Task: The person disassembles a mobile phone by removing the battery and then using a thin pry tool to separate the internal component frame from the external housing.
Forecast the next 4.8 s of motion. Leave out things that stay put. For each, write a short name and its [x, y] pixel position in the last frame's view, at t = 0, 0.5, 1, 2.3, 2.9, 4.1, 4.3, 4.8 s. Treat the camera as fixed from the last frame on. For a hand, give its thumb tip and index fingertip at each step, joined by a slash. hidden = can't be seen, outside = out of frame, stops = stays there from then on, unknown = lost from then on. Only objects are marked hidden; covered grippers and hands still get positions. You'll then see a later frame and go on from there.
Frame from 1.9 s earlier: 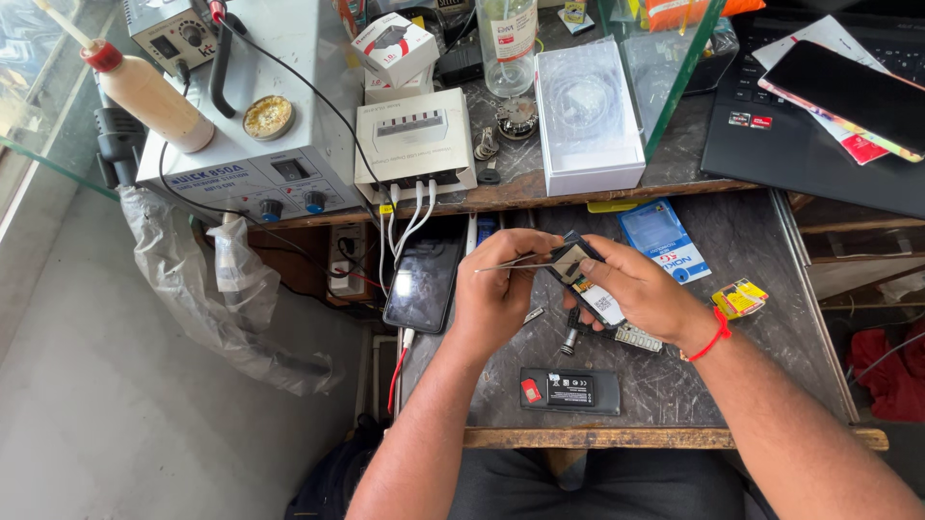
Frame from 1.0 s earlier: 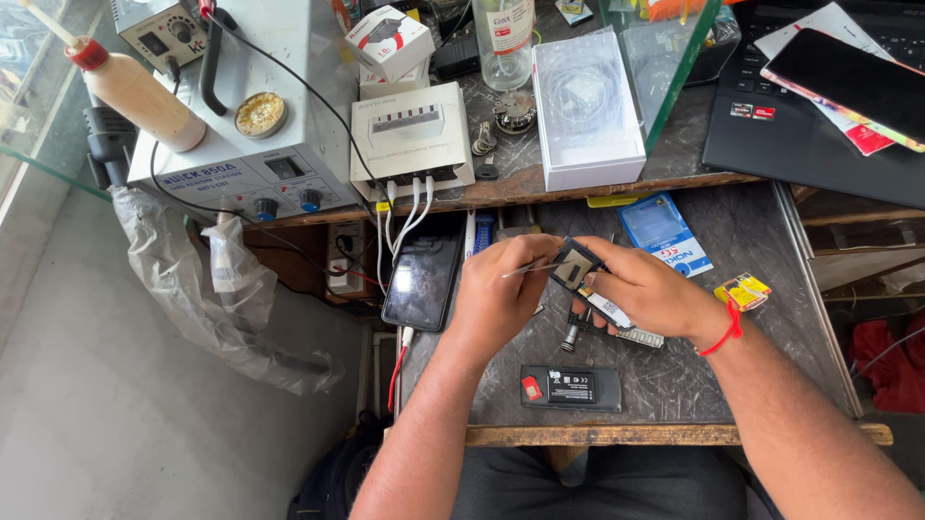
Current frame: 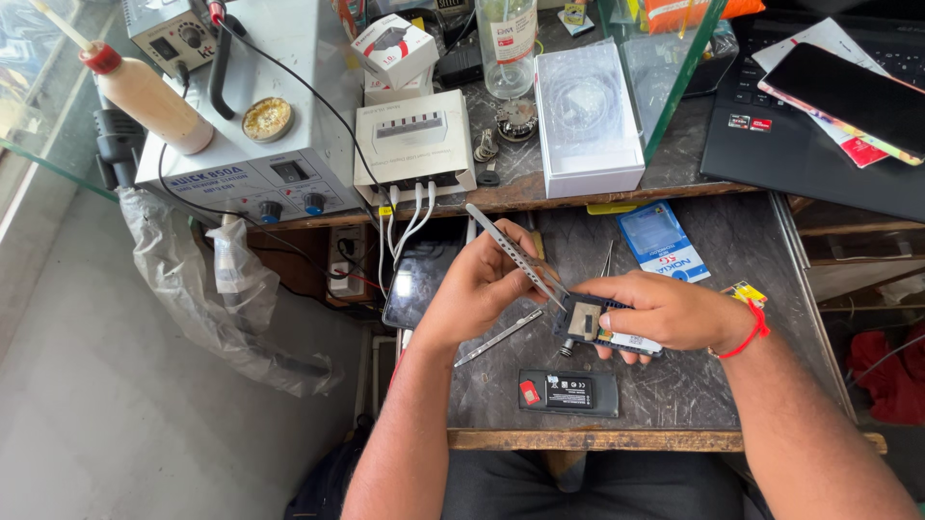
metal tweezers: [515, 254] [530, 260] [517, 258] [519, 270] [517, 275] [493, 263] stops
opened mobile phone body: [608, 328] [620, 344] [606, 322] [601, 252] [599, 254] [599, 272] stops
small beige phone component cover: [584, 321] [599, 345] [586, 316] [599, 225] [594, 234] [590, 256] stops
left hand: [532, 266]/[530, 252] [546, 278]/[543, 259] [538, 273]/[528, 253] [538, 259]/[542, 242] [536, 266]/[542, 242] [503, 257]/[526, 251] [498, 253]/[523, 247] [506, 257]/[530, 256]
right hand: [604, 320]/[556, 300] [618, 345]/[567, 339] [601, 321]/[567, 322] [604, 255]/[583, 227] [599, 263]/[578, 230] [603, 264]/[578, 218] [602, 268]/[584, 211] [579, 290]/[576, 225]

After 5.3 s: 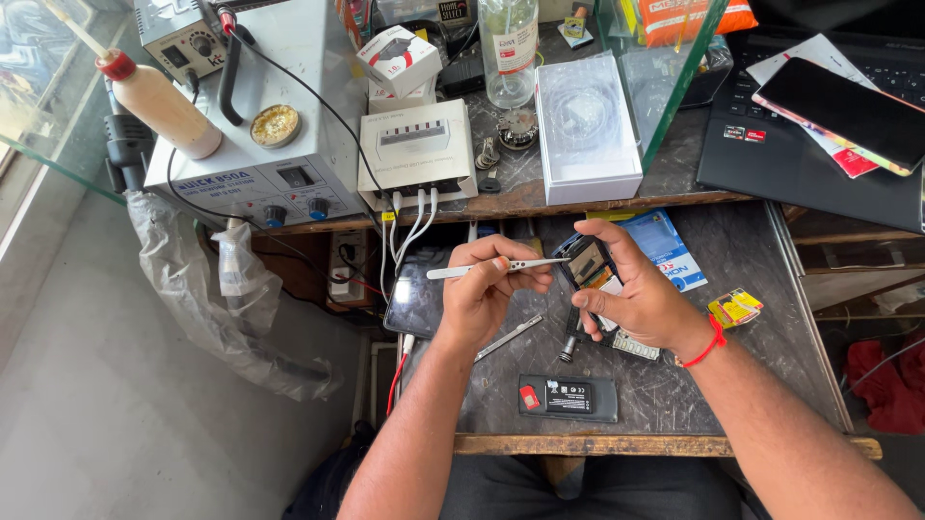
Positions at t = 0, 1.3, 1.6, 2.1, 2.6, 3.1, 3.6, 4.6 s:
metal tweezers: [494, 267] [494, 260] [492, 261] [514, 277] [492, 252] [506, 254] [492, 249] [475, 233]
opened mobile phone body: [594, 277] [583, 282] [583, 280] [582, 283] [579, 292] [583, 296] [586, 277] [596, 267]
small beige phone component cover: [585, 263] [572, 275] [572, 275] [569, 276] [569, 288] [592, 433] hidden hidden
left hand: [502, 261]/[532, 257] [531, 256]/[527, 250] [529, 255]/[527, 251] [534, 267]/[541, 255] [527, 254]/[521, 250] [534, 258]/[529, 253] [519, 252]/[514, 243] [498, 244]/[496, 223]
right hand: [576, 303]/[575, 228] [567, 312]/[565, 240] [565, 312]/[563, 243] [565, 312]/[563, 244] [569, 325]/[560, 252] [574, 327]/[561, 259] [577, 312]/[568, 244] [585, 288]/[585, 215]

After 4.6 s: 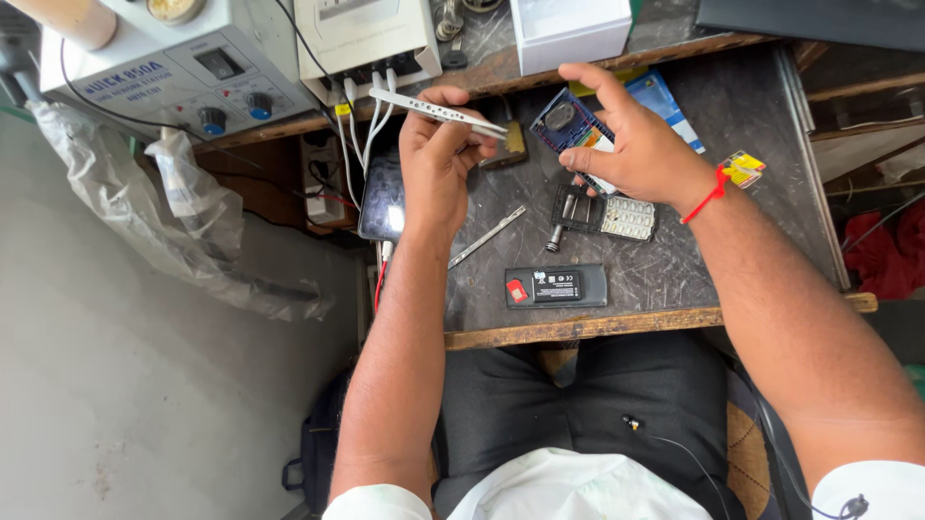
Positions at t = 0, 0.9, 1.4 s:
metal tweezers: [438, 113] [437, 109] [456, 91]
opened mobile phone body: [577, 136] [630, 157] [632, 134]
left hand: [466, 124]/[461, 98] [465, 120]/[457, 86] [485, 110]/[487, 70]
right hand: [567, 166]/[564, 78] [624, 133]/[614, 95] [916, 243]/[914, 219]

